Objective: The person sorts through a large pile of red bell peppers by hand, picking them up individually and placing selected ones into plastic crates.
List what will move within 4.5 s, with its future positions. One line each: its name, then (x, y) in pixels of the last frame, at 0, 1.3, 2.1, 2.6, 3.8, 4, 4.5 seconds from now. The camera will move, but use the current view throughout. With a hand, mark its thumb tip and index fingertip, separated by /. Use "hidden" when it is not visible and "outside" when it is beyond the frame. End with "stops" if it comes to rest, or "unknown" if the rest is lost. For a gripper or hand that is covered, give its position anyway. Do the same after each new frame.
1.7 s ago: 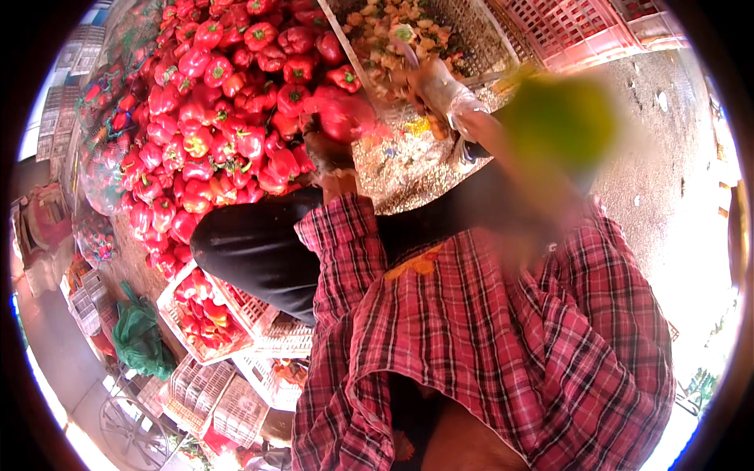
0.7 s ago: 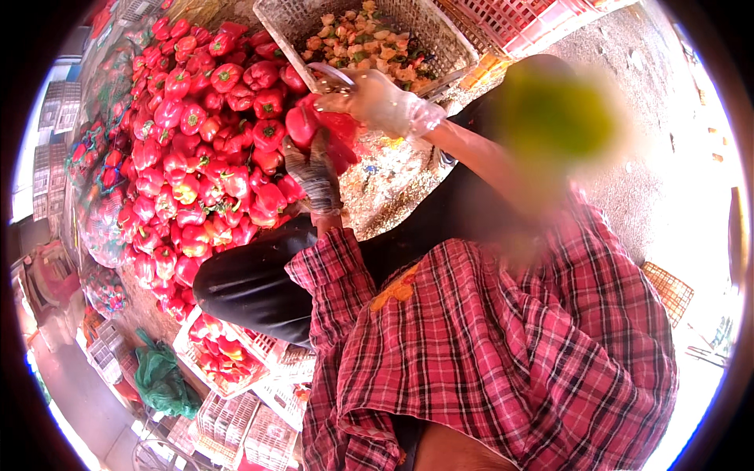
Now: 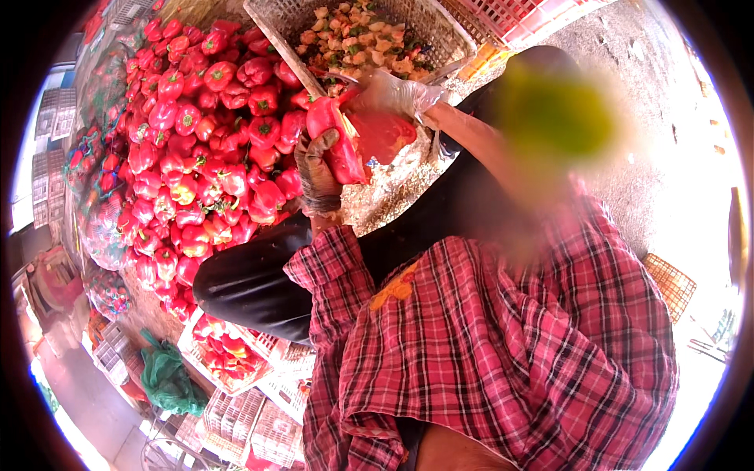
curved knife: (346, 79) (338, 195) (312, 172) (267, 160) hidden hidden hidden
red bell pepper: (351, 135) (220, 387) hidden hidden hidden hidden hidden
red bell pepper: hidden hidden (165, 256) (161, 253) (237, 179) (246, 142) (324, 151)
left hand: (329, 134)/(324, 117) (224, 383)/(220, 390) (156, 259)/(165, 259) (152, 259)/(159, 251) (241, 193)/(241, 185) (263, 163)/(257, 158) (338, 162)/(332, 145)
right hand: (353, 113)/(343, 90) (292, 175)/(301, 173) (297, 167)/(306, 161) (274, 168)/(277, 171) (325, 183)/(313, 162) (312, 159)/(312, 132) (328, 134)/(320, 134)

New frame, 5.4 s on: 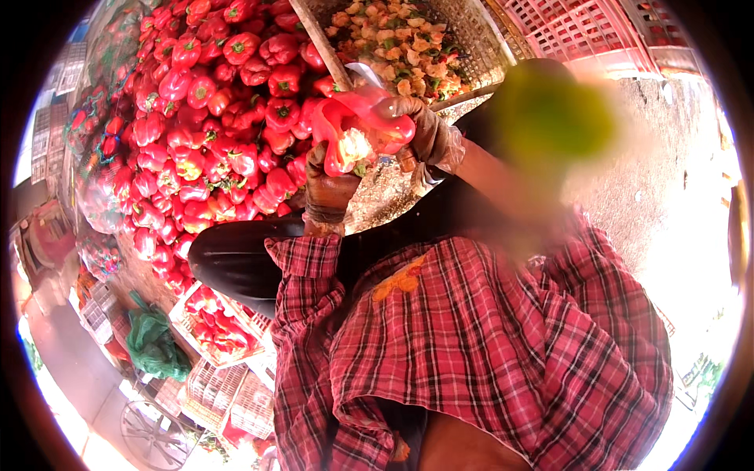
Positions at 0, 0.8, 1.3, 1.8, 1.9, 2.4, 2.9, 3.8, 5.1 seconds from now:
curved knife: (370, 78) (324, 149) (336, 175) (364, 79) (343, 114) (356, 88) (346, 120) hidden (216, 196)
red bell pepper: (356, 130) (320, 149) (332, 165) (313, 148) (318, 147) (340, 153) (358, 183) (186, 372) hidden
left hand: (314, 151)/(341, 125) (313, 157)/(329, 144) (311, 165)/(332, 154) (290, 153)/(309, 147) (297, 153)/(311, 150) (335, 170)/(344, 176) (357, 237)/(347, 227) (189, 377)/(185, 360) (222, 203)/(198, 205)
right hand: (381, 110)/(347, 100) (341, 176)/(327, 152) (344, 198)/(335, 177) (338, 130)/(370, 93) (331, 150)/(358, 106) (364, 127)/(362, 114) (379, 148)/(377, 144) (214, 301)/(192, 273) (225, 204)/(238, 195)

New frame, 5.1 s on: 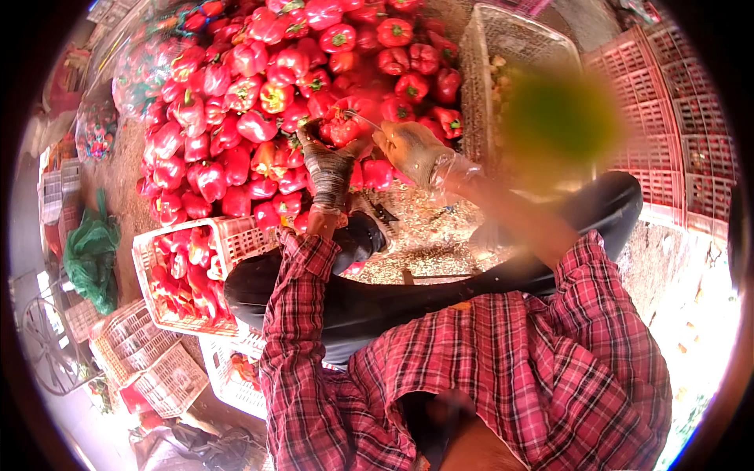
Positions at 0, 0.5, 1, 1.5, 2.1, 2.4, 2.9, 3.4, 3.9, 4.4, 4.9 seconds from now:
curved knife: (368, 124) (470, 130) (510, 150) (537, 133) (264, 192) (413, 186) (489, 189) (468, 165) (516, 125) (534, 110) (494, 113)
red bell pepper: (344, 124) (436, 141) (503, 187) (516, 180) (427, 225) (431, 217) (437, 208) (441, 200) (383, 198) hidden hidden
left hand: (359, 135)/(322, 118) (436, 152)/(411, 128) (505, 205)/(504, 175) (480, 200)/(496, 172) (405, 217)/(405, 183) (391, 203)/(392, 182) (467, 215)/(461, 198) (432, 177)/(438, 168) (361, 168)/(367, 150) (316, 139)/(309, 114) (402, 113)/(388, 88)
right hand: (377, 138)/(389, 140) (472, 168)/(473, 148) (507, 197)/(495, 163) (532, 203)/(511, 178) (343, 252)/(309, 189) (419, 206)/(417, 185) (474, 233)/(467, 211) (455, 208)/(459, 175) (513, 149)/(497, 150) (526, 136)/(525, 128) (500, 128)/(497, 134)

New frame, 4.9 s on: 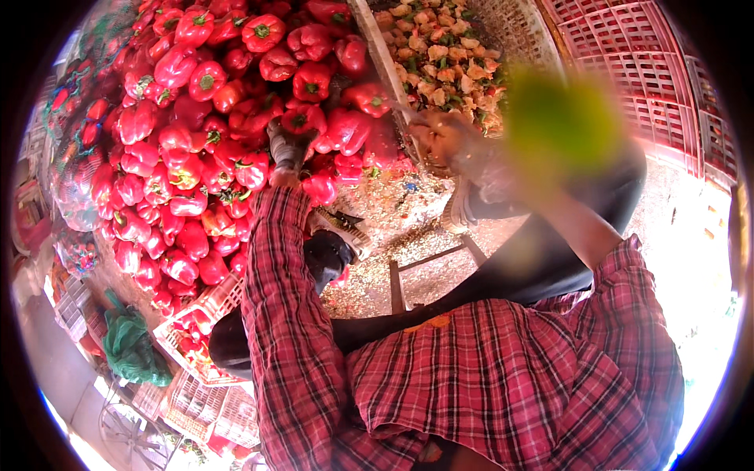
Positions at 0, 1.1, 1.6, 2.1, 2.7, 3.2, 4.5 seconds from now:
curved knife: (403, 110) (417, 187) (419, 187) (422, 187) (431, 181) hidden (399, 147)
red bell pepper: (303, 119) (408, 220) (436, 230) (421, 211) (416, 235) (400, 210) (173, 372)
left hand: (313, 132)/(286, 111) (421, 252)/(388, 201) (433, 288)/(406, 217) (439, 239)/(405, 203) (434, 243)/(422, 215) (394, 240)/(392, 224) (167, 342)/(164, 339)
right hand: (415, 131)/(417, 134) (435, 245)/(418, 196) (471, 191)/(453, 177) (426, 238)/(423, 230) (421, 240)/(414, 213) (423, 188)/(427, 162) (394, 180)/(398, 182)

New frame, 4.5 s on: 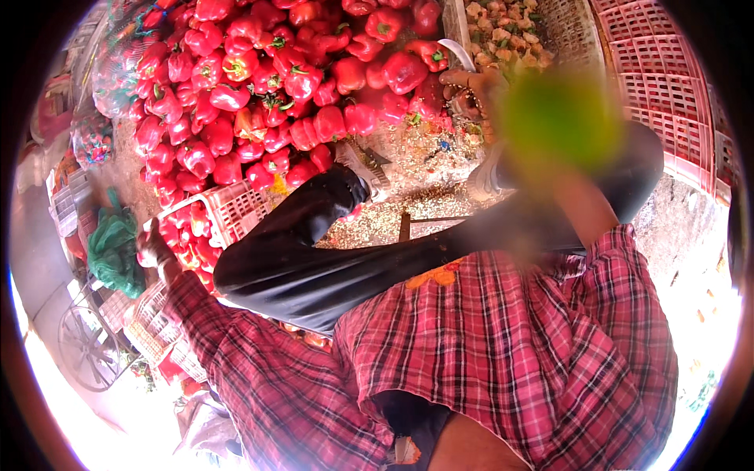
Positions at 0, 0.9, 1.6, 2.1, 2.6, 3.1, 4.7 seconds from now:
curved knife: (459, 54) (421, 79) (458, 95) (461, 87) (492, 65) (464, 98) hidden
red bell pepper: (330, 122) (350, 106) (388, 85) (450, 103) (450, 95) (430, 90) (435, 142)
left hand: (155, 211)/(153, 210) (353, 107)/(330, 94) (391, 74)/(375, 74) (430, 82)/(445, 79) (450, 92)/(445, 65) (412, 76)/(438, 71) (429, 115)/(445, 110)
right hand: (449, 77)/(450, 85) (420, 91)/(424, 100) (446, 128)/(456, 112) (459, 94)/(454, 89) (480, 77)/(465, 81) (474, 129)/(472, 107) (482, 90)/(479, 76)

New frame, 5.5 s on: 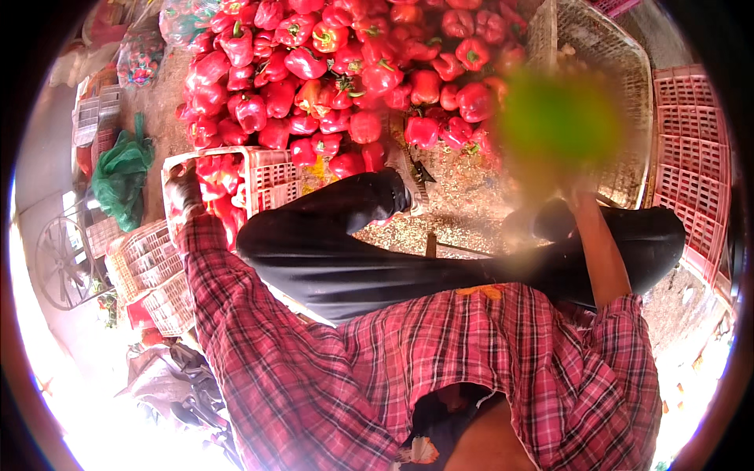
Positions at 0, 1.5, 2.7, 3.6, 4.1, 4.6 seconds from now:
curved knife: hidden (566, 131) hidden (626, 142) (635, 125) (544, 234)
red bell pepper: hidden (506, 115) (537, 123) (542, 137) (581, 165) (548, 178)
left hand: (200, 152)/(197, 153) (491, 106)/(502, 100) (538, 110)/(529, 92) (533, 112)/(540, 102) (552, 140)/(568, 152) (522, 165)/(549, 177)
right hand: (531, 126)/(525, 130) (554, 143)/(552, 156) (549, 160)/(550, 147) (603, 145)/(597, 150) (608, 148)/(608, 139) (556, 218)/(550, 195)

